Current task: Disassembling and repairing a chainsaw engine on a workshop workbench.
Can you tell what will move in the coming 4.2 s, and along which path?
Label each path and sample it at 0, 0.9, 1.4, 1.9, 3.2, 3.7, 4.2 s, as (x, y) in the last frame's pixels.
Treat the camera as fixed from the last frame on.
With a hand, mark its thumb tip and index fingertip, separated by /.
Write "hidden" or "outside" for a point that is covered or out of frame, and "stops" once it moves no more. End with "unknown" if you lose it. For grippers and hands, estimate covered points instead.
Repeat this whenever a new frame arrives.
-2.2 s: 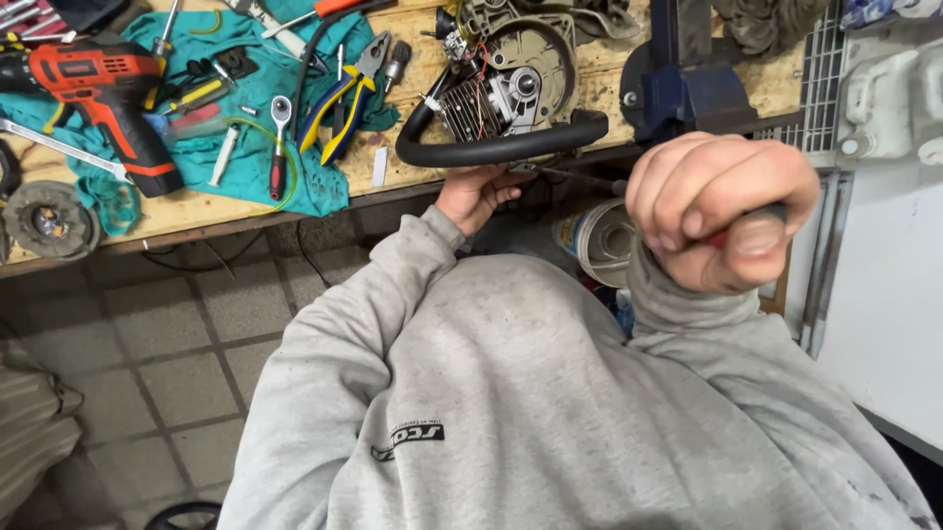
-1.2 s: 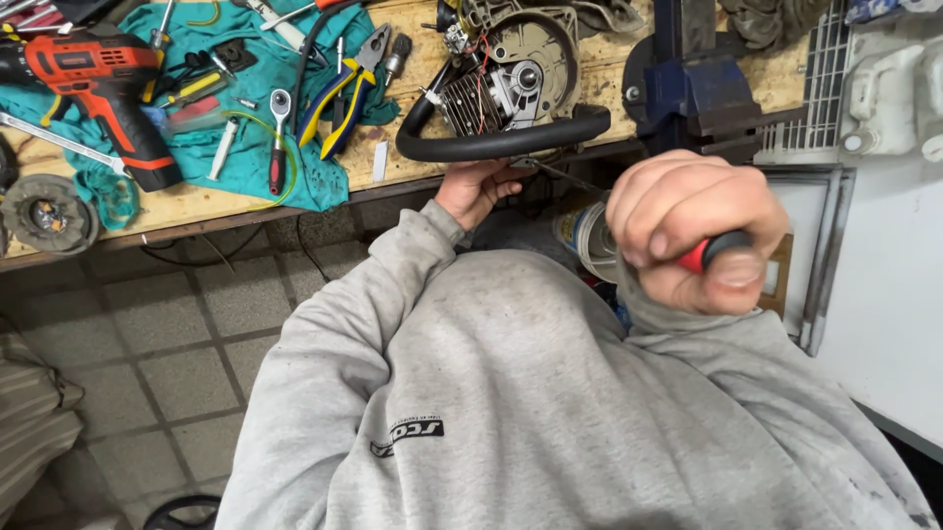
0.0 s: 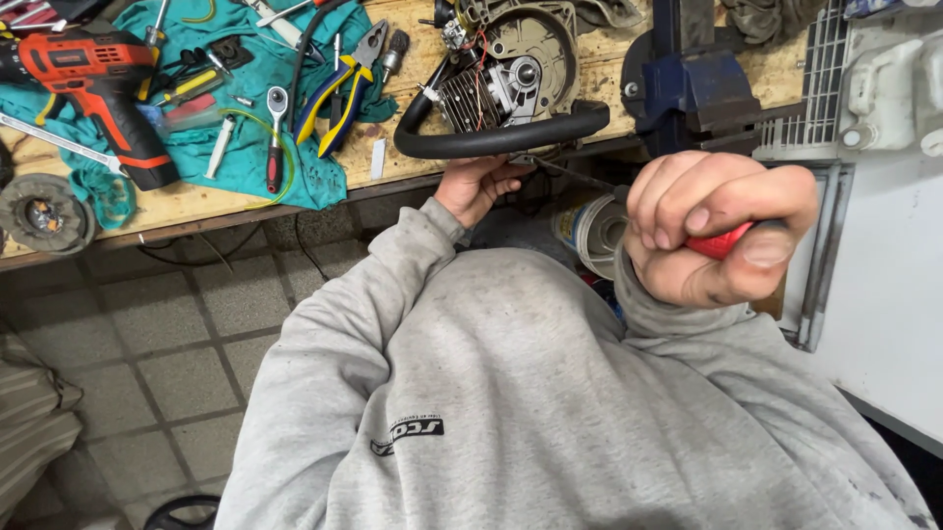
red and black screwdriver: (695, 227) (698, 208) (705, 213) (706, 221) hidden (672, 83) (661, 110)
chainsaw engine with black handle: (508, 78) (508, 76) (509, 76) (508, 77) (490, 107) (510, 97) (510, 106)
left hand: (500, 158)/(506, 147) (498, 155)/(506, 144) (499, 155)/(506, 143) (497, 157)/(505, 146) (474, 177)/(471, 169) (499, 171)/(500, 158) (494, 179)/(494, 162)
right hand: (767, 271)/(722, 219) (788, 265)/(688, 206) (788, 288)/(694, 215) (765, 279)/(697, 230) unknown

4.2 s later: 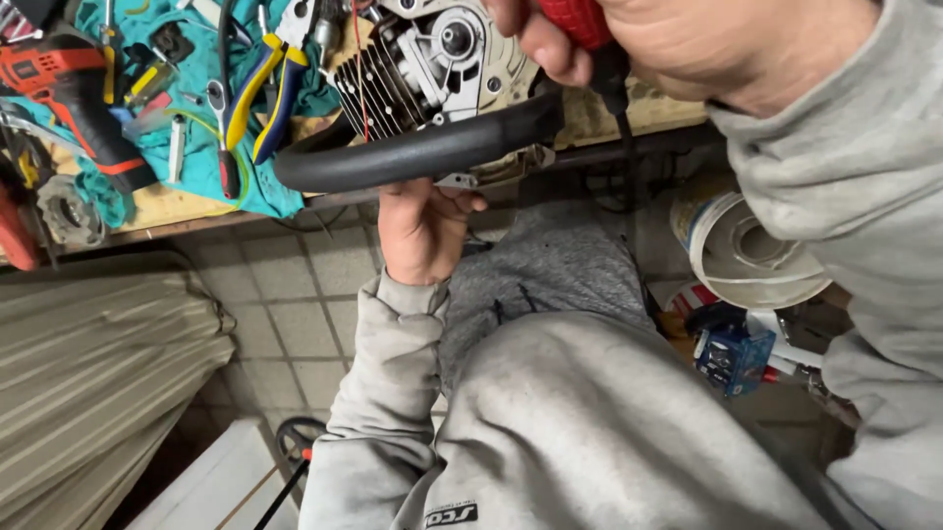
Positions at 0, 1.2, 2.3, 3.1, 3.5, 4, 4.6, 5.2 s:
red and black screwdriver: (604, 62) (621, 127) (622, 128) (602, 120) (580, 93) (588, 88) (590, 93) (599, 95)
chainsaw engine with black handle: (435, 74) (426, 111) (429, 113) (416, 115) (421, 113) stops
left hand: (421, 181)/(418, 158) (420, 176)/(423, 164) (424, 177)/(429, 162) (417, 182)/(426, 170) (426, 190)/(434, 176) stops
right hand: outside/(508, 23) (464, 114)/(497, 130) (481, 102)/(509, 122) (480, 106)/(493, 123) (483, 115)/(466, 98) (492, 111)/(473, 89) (496, 113)/(476, 89) (503, 113)/(485, 82)

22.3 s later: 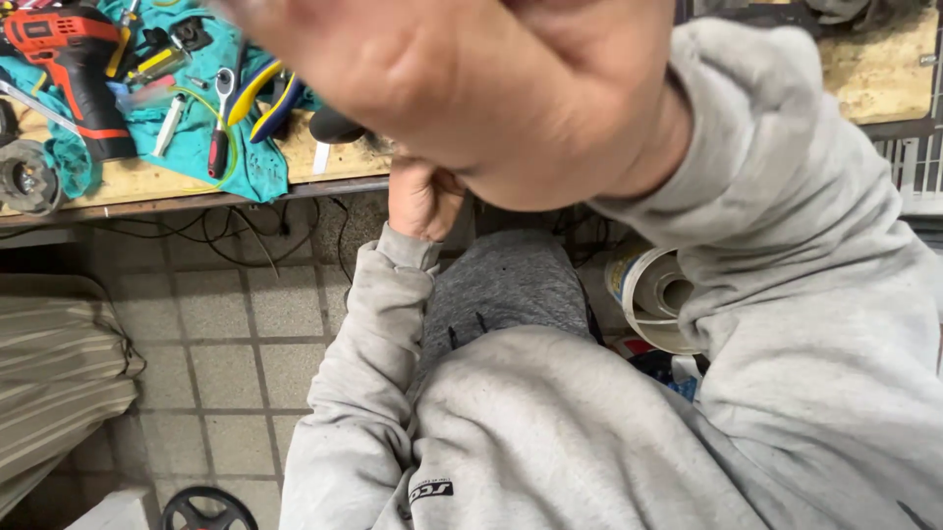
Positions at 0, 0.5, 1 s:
chainsaw engine with black handle: (354, 130) (354, 113) (345, 103)
left hand: (444, 147)/(430, 128) (449, 131)/(451, 106) (444, 133)/(436, 127)

